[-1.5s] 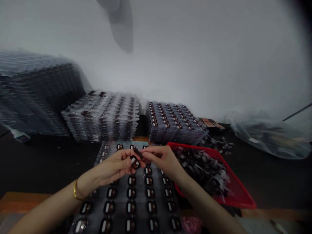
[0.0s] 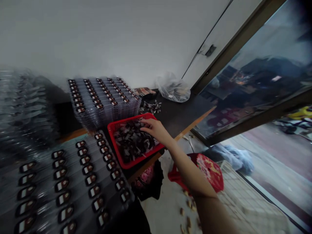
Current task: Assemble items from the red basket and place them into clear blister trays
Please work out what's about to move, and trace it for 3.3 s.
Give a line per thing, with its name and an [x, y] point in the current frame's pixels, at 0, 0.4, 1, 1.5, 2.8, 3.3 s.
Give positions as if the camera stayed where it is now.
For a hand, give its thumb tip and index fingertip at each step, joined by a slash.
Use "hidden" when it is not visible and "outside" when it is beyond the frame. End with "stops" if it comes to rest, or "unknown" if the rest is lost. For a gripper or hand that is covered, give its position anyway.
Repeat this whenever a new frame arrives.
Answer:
small black cover with film tab: hidden hidden [69, 135] outside outside outside
right hand: [142, 128]/[140, 123] [150, 145]/[147, 137] [73, 143]/[74, 128] outside outside outside

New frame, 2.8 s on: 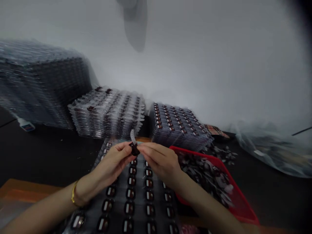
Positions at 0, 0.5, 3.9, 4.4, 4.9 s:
black square casing with white label: hidden hidden [86, 204] [105, 191] [124, 178]
right hand: [143, 152]/[135, 149] [147, 164]/[137, 157] [204, 178]/[199, 170] [205, 180]/[201, 176] [197, 167]/[198, 167]

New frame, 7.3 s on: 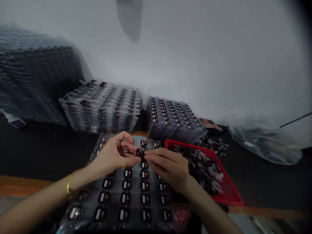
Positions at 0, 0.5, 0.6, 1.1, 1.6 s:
black square casing with white label: [140, 155] [141, 149] [143, 147] [143, 139] [142, 138]
small black cover with film tab: [140, 153] [141, 147] [143, 146] [143, 138] [143, 137]
left hand: [141, 161]/[131, 145] [142, 150]/[140, 142] [142, 146]/[143, 140] [140, 139]/[143, 134] [138, 139]/[141, 132]
right hand: [150, 160]/[141, 158] [149, 150]/[140, 148] [149, 147]/[141, 145] [151, 141]/[141, 141] [153, 138]/[144, 136]

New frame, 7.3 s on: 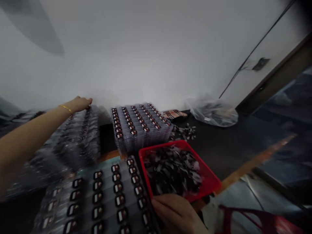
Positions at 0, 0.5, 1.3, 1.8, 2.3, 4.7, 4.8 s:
black square casing with white label: [90, 104] [86, 110] stops
small black cover with film tab: [90, 104] [86, 110] stops
black square casing with white label: hidden hidden outside outside outside hidden [93, 226]
small black cover with film tab: hidden hidden [131, 189] [112, 228] outside [89, 230] outside
left hand: [88, 106]/[88, 105] [76, 130]/[83, 122] outside unknown
right hand: [161, 214]/[152, 203] [160, 152]/[160, 153] [129, 197]/[128, 177] outside/[119, 219] outside/[101, 226] outside outside

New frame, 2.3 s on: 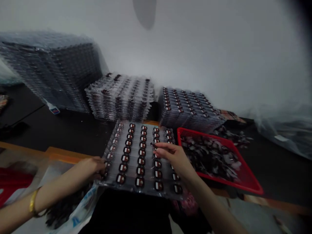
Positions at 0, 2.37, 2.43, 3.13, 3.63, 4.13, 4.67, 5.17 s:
black square casing with white label: [103, 174] hidden [157, 138] [155, 145] [159, 146] [161, 144] [160, 142] [160, 147]
small black cover with film tab: [155, 146] [160, 135] [160, 136] [157, 143] [160, 143] [162, 142] [161, 140] [161, 145]
right hand: [156, 149]/[155, 145] [166, 141]/[158, 139] [166, 142]/[158, 139] [167, 152]/[157, 146] [173, 152]/[162, 148] [172, 150]/[165, 144] [171, 152]/[163, 142] [170, 155]/[158, 150]

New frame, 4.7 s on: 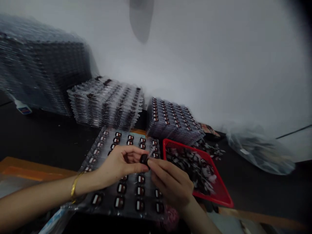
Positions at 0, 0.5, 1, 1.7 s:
black square casing with white label: [144, 159] [144, 164] [143, 167] [133, 154]
small black cover with film tab: [145, 159] [145, 164] [144, 167] [134, 153]
left hand: [148, 171]/[148, 155] [148, 176]/[148, 161] [147, 178]/[149, 165] [138, 160]/[136, 144]
right hand: [154, 172]/[147, 162] [154, 175]/[141, 169] unknown

